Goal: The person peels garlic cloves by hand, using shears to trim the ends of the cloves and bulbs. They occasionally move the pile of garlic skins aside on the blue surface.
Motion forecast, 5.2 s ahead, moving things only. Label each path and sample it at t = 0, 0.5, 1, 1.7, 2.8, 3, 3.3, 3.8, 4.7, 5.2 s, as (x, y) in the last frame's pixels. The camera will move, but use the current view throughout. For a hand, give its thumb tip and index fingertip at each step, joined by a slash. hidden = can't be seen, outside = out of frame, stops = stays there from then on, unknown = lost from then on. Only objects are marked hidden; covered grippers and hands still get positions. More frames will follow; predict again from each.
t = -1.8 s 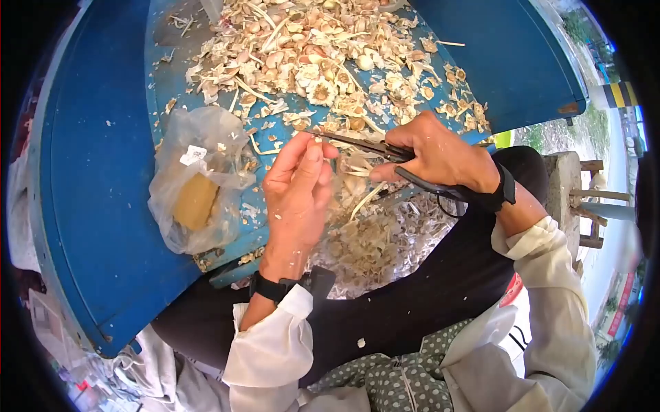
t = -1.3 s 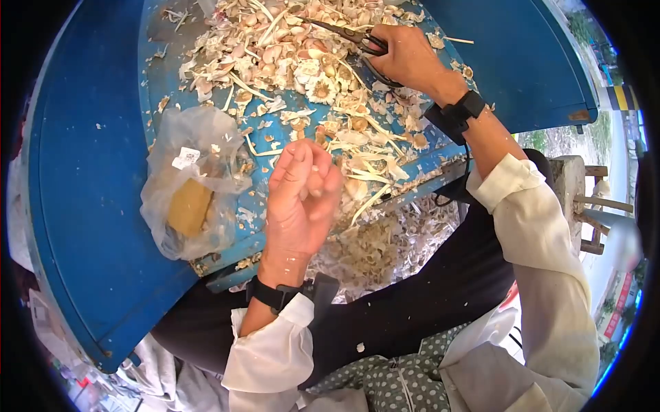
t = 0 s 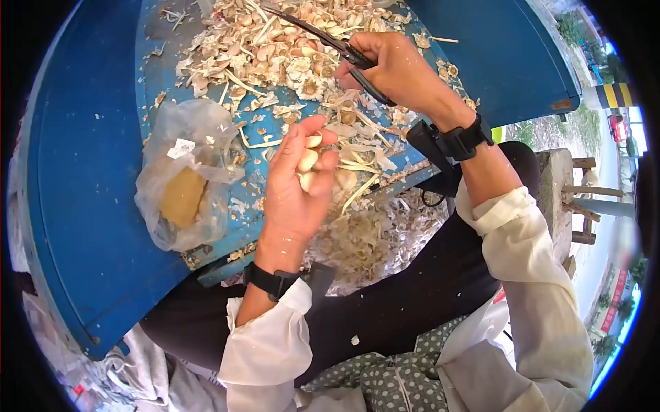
black metal shears: (342, 48) (383, 52) (369, 80) (422, 45) (448, 41) (407, 43) (436, 48) (401, 99) (411, 26) (358, 101)
handful of peeled garlic cloves: (308, 161) (318, 162) (319, 169) (330, 168) (345, 161) (340, 167) (353, 166) (335, 147) (327, 163) (340, 158)
left hand: (291, 127)/(315, 120) (306, 124)/(326, 123) (303, 132)/(321, 139) (316, 133)/(332, 141) (341, 136)/(351, 127) (339, 143)/(343, 136) (353, 138)/(357, 131) (342, 134)/(339, 124) (319, 136)/(328, 138) (367, 137)/(364, 131)
right hand: (344, 81)/(357, 75) (361, 83)/(373, 72) (388, 96)/(392, 88) (425, 56)/(435, 56) (433, 53)/(445, 56) (412, 62)/(420, 59) (422, 77)/(430, 67) (383, 136)/(415, 123) (405, 38)/(418, 40) (386, 120)/(396, 100)

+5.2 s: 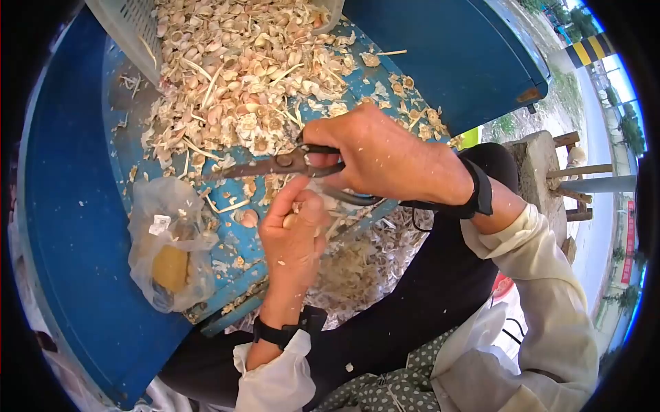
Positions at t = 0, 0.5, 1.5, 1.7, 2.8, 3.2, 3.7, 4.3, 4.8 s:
black metal shears: (294, 164) (307, 179) (348, 195) (361, 49) (325, 180) (341, 194) (393, 103) (356, 64) (337, 69)
handful of peeled garlic cloves: (292, 218) (300, 239) (279, 232) (282, 234) (276, 220) (291, 226) outside hidden hidden
left hand: (313, 194)/(312, 184) (293, 214)/(301, 201) (266, 213)/(264, 186) (263, 219)/(271, 182) (260, 197)/(266, 180) (273, 201)/(285, 189) outside outside (259, 330)/(260, 312)
right hand: (327, 175)/(331, 154) (311, 216)/(317, 198) (341, 210)/(367, 187) (354, 71)/(362, 64) (339, 223)/(361, 176) (338, 225)/(372, 196) (369, 119)/(378, 118) (343, 83)/(351, 79) (323, 95)/(332, 88)

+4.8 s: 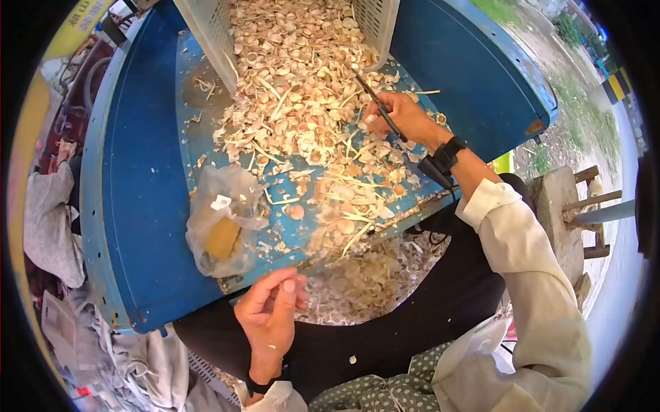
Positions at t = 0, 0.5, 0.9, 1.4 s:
black metal shears: (378, 104) (355, 171) (359, 156) (391, 78)
garlic clove with papery skin: (370, 119) (339, 173) (336, 180) (345, 214)
left hand: (289, 282)/(293, 271) (339, 178)/(354, 173) (336, 190)/(346, 187) (339, 203)/(350, 208)
right hand: (367, 123)/(374, 118) (355, 194)/(360, 184) (353, 184)/(353, 173) (392, 90)/(399, 92)

